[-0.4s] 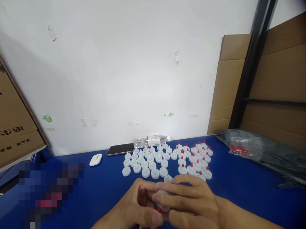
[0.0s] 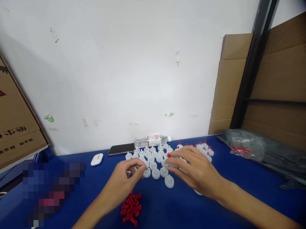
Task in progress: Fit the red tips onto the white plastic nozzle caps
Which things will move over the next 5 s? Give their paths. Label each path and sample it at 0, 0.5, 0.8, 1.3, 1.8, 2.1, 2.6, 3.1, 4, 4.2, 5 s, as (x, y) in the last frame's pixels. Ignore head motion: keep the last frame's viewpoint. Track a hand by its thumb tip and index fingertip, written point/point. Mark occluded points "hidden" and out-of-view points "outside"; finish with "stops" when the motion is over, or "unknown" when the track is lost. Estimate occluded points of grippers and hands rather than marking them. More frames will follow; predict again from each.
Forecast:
white nozzle cap: (175, 156) (175, 156) (175, 156) hidden hidden hidden (163, 174) (164, 178) (160, 192) (160, 190) (176, 156)
small red tip: (169, 155) (172, 159) (173, 161) stops
small red tip: hidden hidden hidden (133, 193) (138, 180) (142, 179) (148, 179) (156, 178) (156, 189) (157, 188) (175, 150)
left hand: (147, 165)/(148, 175) (136, 185)/(136, 188) (128, 189)/(134, 189) (131, 194)/(133, 194) (137, 183)/(133, 188) (138, 181)/(140, 177) (147, 166)/(147, 166) (159, 176)/(159, 176) (165, 197)/(173, 180) (165, 195)/(172, 178) (145, 192)/(140, 195)
right hand: (171, 166)/(167, 164) (173, 161)/(183, 172) (175, 162)/(184, 172) (173, 156)/(176, 163) (174, 157)/(171, 159) (173, 152)/(171, 154) (166, 185)/(158, 183) (165, 187)/(157, 185) (165, 204)/(154, 200) (166, 208)/(154, 198) (174, 157)/(171, 157)

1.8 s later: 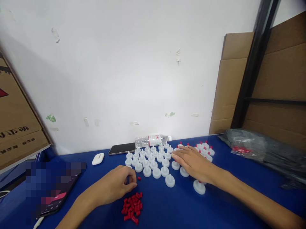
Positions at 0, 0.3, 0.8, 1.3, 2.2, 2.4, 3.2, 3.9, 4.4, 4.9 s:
white nozzle cap: hidden hidden (164, 173) (165, 177) (160, 191) (161, 189) (177, 155) hidden hidden hidden
small red tip: (139, 179) (142, 178) (149, 178) (156, 177) (157, 187) (157, 187) (176, 150) hidden hidden hidden
left hand: (137, 182)/(134, 187) (138, 180)/(140, 177) (148, 166)/(148, 165) (159, 175)/(160, 176) (166, 195)/(174, 179) (166, 194)/(173, 177) (146, 191)/(141, 194) (148, 188)/(144, 196) (149, 198)/(146, 197) (149, 192)/(148, 190)
right hand: (174, 156)/(172, 158) (174, 151)/(172, 153) (167, 184)/(159, 182) (166, 186)/(158, 184) (166, 203)/(154, 199) (167, 206)/(155, 197) (175, 156)/(171, 157) (174, 155)/(171, 156) (170, 182)/(173, 183) (168, 182)/(168, 183)

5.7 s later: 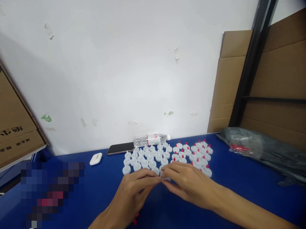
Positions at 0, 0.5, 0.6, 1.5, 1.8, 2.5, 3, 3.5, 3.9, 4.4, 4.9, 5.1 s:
white nozzle cap: (165, 176) (163, 181) (163, 182) (161, 195) (165, 189) (183, 170) stops
white nozzle cap: (163, 170) (163, 170) (163, 170) (163, 170) (163, 170) (163, 170) (165, 170) (163, 178) (164, 180) (159, 193) (158, 199) (161, 188)
small red tip: hidden (158, 181) (158, 184) (164, 187) (165, 188) (183, 166) stops
small red tip: hidden hidden hidden hidden hidden (138, 195) (145, 190) (152, 185) (158, 180) (158, 189) (159, 200) (161, 187)
left hand: (156, 181)/(165, 182) (165, 189)/(163, 191) (165, 192)/(159, 183) (168, 213)/(164, 205) (142, 190)/(140, 187) (140, 196)/(142, 196) (144, 178)/(145, 181) (157, 178)/(163, 178) (160, 181)/(159, 182) (165, 205)/(172, 196) (167, 211)/(170, 204) (157, 183)/(159, 179)
right hand: (165, 181)/(163, 181) (165, 188)/(163, 186) (166, 188)/(162, 184) (168, 204)/(164, 200) (167, 189)/(169, 189) (166, 181)/(164, 172) (164, 180)/(161, 174) (163, 187)/(159, 185) (160, 188)/(160, 187) (167, 205)/(159, 206) (163, 211)/(160, 209) (169, 200)/(157, 195)

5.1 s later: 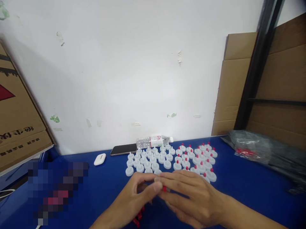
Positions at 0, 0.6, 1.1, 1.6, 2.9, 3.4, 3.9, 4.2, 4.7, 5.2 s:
white nozzle cap: (165, 190) (169, 181) (172, 178) stops
white nozzle cap: (167, 165) (167, 165) (167, 165) (167, 165) (168, 198) (162, 201) (167, 169) (173, 164) stops
small red tip: (164, 189) (165, 175) hidden hidden (173, 172) stops
small red tip: hidden hidden hidden (151, 185) (162, 198) (163, 180) (165, 166) (171, 156) (169, 158) hidden
left hand: (160, 184)/(162, 181) (142, 212)/(145, 205) (146, 201)/(149, 198) (150, 184)/(153, 186) (161, 201)/(162, 173) (166, 215)/(175, 217) (155, 177)/(155, 183) (147, 191)/(143, 194) (144, 210)/(142, 209) (144, 204)/(144, 205)
right hand: (172, 202)/(160, 197) (165, 187)/(165, 189) (170, 179)/(171, 180) (170, 174)/(163, 164) (167, 205)/(163, 207) (169, 219)/(161, 217) (170, 179)/(160, 170) (173, 165)/(169, 165) (171, 163)/(170, 168) (173, 161)/(169, 164)

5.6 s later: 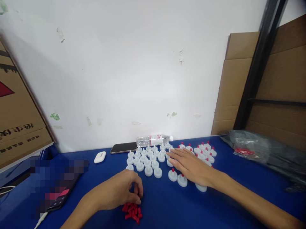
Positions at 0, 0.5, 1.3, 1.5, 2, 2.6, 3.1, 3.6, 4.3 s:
white nozzle cap: hidden hidden (164, 186) (165, 182) (166, 183) (166, 183) (164, 184) (159, 179) (159, 179)
left hand: (140, 204)/(142, 200) (147, 188)/(144, 188) (159, 180)/(153, 179) (162, 181)/(157, 180) (163, 181)/(164, 180) (164, 181)/(162, 172) (165, 183)/(170, 190) (168, 188)/(159, 181) (169, 191)/(163, 183)
right hand: (171, 163)/(166, 154) (172, 158)/(168, 150) (165, 186)/(162, 191) (165, 184)/(162, 189) (164, 187)/(161, 189) (168, 188)/(161, 187) (171, 192)/(159, 189) (170, 194)/(161, 196) (170, 195)/(161, 195)

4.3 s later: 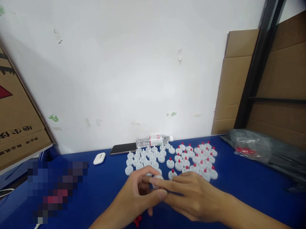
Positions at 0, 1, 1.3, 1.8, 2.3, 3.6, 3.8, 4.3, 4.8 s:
white nozzle cap: (172, 150) hidden hidden hidden hidden (169, 163) (168, 172) (168, 177) (165, 172)
left hand: (168, 193)/(163, 184) (139, 187)/(136, 193) (139, 192)/(138, 194) (141, 185)/(145, 186) (151, 182)/(157, 182) (158, 179)/(158, 178) (161, 185)/(160, 183) (162, 184)/(161, 184) (159, 182)/(163, 182)
right hand: (169, 197)/(160, 197) (175, 159)/(167, 152) (174, 156)/(167, 154) (173, 153)/(169, 150) (173, 150)/(168, 149) (167, 163)/(176, 169) (165, 171)/(175, 181) (166, 174)/(176, 185) (162, 170)/(170, 179)

